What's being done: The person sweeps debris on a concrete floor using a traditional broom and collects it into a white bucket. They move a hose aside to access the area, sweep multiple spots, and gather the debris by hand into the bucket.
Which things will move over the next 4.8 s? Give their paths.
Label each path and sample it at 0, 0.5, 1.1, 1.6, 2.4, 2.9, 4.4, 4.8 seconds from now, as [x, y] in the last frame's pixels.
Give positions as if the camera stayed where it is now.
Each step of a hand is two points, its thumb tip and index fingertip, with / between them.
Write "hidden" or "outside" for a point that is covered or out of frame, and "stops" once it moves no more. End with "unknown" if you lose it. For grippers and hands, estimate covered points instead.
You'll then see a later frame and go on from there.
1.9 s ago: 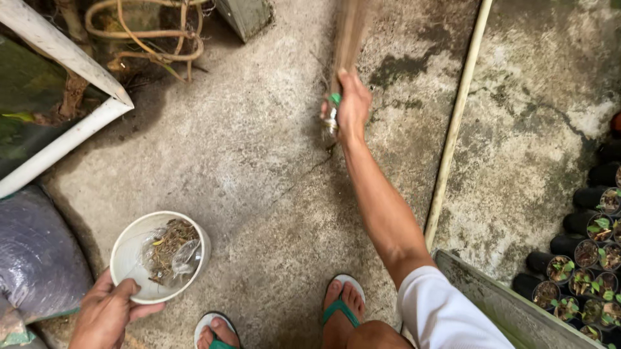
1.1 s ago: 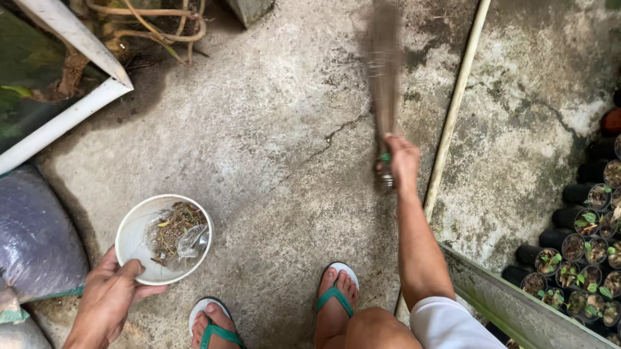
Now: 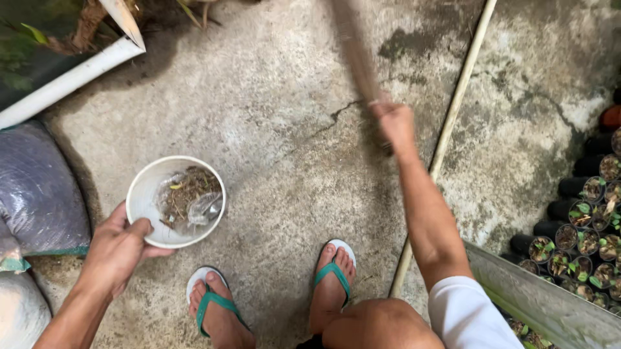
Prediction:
stick broom: [359, 60] [303, 153] [358, 155] [402, 140] [367, 73] [371, 1] [277, 156] [338, 117]
white plastic bucket: [177, 202] [160, 191] [152, 194] [156, 187] [157, 190] [172, 184] [138, 195] [116, 271]
left hand: [148, 223]/[150, 201] [133, 215]/[136, 192] [126, 220]/[128, 197] [129, 211]/[131, 189] [129, 217]/[131, 194] [143, 205]/[144, 186] [114, 219]/[112, 199] [81, 287]/[81, 266]
right hand: [380, 105]/[375, 113] [346, 189]/[345, 186] [386, 205]/[387, 200] [399, 195]/[407, 192] [374, 125]/[376, 123] [370, 33]/[379, 22] [332, 189]/[330, 184] [355, 180]/[351, 175]

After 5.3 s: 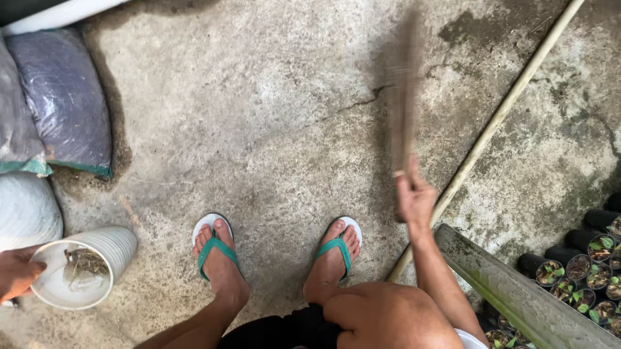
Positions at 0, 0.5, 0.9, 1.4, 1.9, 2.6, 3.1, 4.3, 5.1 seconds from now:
stick broom: [404, 109] [409, 95] [437, 120] [394, 132] [405, 160] [413, 170] [508, 160] [512, 166] [511, 158]
white plastic bucket: [82, 269] [86, 251] hidden hidden hidden hidden hidden hidden hidden
cream garden hose: [473, 157] [473, 157] [473, 157] [479, 161] [470, 153] [496, 153] [511, 139] [505, 134] [505, 131]
left hand: [54, 258]/[66, 237] [57, 227]/[65, 213] [294, 106]/[292, 93] [457, 155]/[465, 155] [459, 149]/[464, 157] [492, 155]/[484, 161] [499, 139]/[498, 153] [491, 138]/[488, 147] [497, 134]/[492, 149]
right hand: [391, 178]/[395, 162] [396, 164]/[405, 150] [420, 178]/[431, 168] [384, 204]/[404, 192] [396, 206]/[409, 201] [377, 163]/[396, 186] [463, 112]/[456, 146] [478, 123]/[476, 148] [476, 126]/[480, 141]

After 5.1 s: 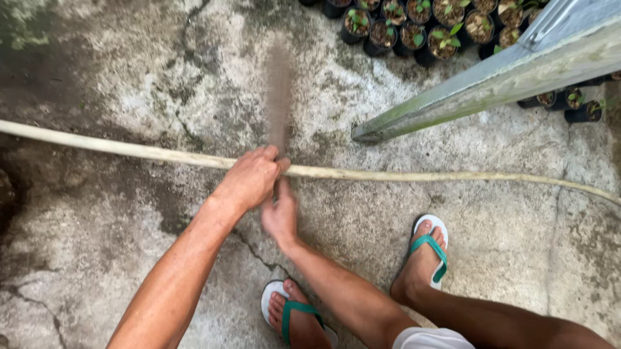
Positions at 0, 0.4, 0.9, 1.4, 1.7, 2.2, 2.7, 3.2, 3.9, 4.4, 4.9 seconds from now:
stick broom: [278, 131] [243, 112] [265, 110] [268, 111] [225, 100] [214, 102] [210, 102] [233, 107] [263, 127] [263, 132] [443, 257]
cream garden hose: [267, 168] [268, 166] [271, 167] [271, 167] [270, 165] [268, 173] [270, 170] [273, 180] [264, 171] [268, 180] [275, 188]
left hand: [273, 173]/[286, 164] [274, 171]/[287, 163] [276, 171]/[287, 163] [276, 171]/[291, 162] [277, 172]/[291, 168] [275, 177]/[287, 170] [276, 177]/[291, 172] [278, 183]/[291, 175] [271, 183]/[286, 168] [278, 189]/[288, 180] [285, 194]/[290, 194]
right hand: [267, 182]/[275, 165] [256, 157]/[264, 142] [256, 165]/[264, 151] [236, 163]/[244, 143] [251, 163]/[262, 143] [233, 156]/[244, 128] [248, 175]/[252, 160] [233, 151]/[246, 129] [267, 198]/[275, 177] [284, 211]/[287, 186] [497, 247]/[498, 213]

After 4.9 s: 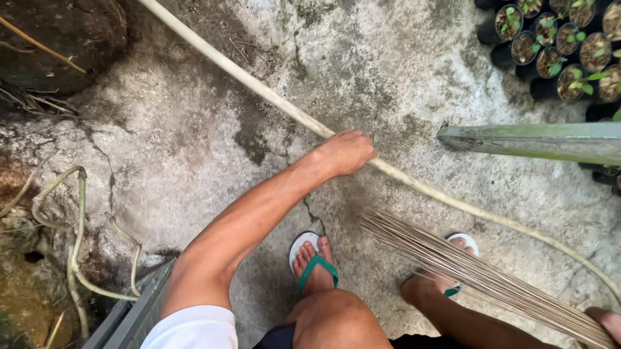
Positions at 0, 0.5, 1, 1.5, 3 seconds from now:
stick broom: [490, 279] [371, 86] [339, 135] outside [314, 84]
cream garden hose: [354, 150] [362, 156] [360, 170] [356, 177] [350, 175]
left hand: [363, 160]/[365, 162] [366, 170]/[369, 167] [371, 182]/[368, 180] [362, 195]/[359, 191] [363, 191]/[358, 192]
right hand: [556, 292]/[569, 263] [416, 133]/[426, 110] [381, 128]/[375, 111] outside [350, 63]/[333, 48]

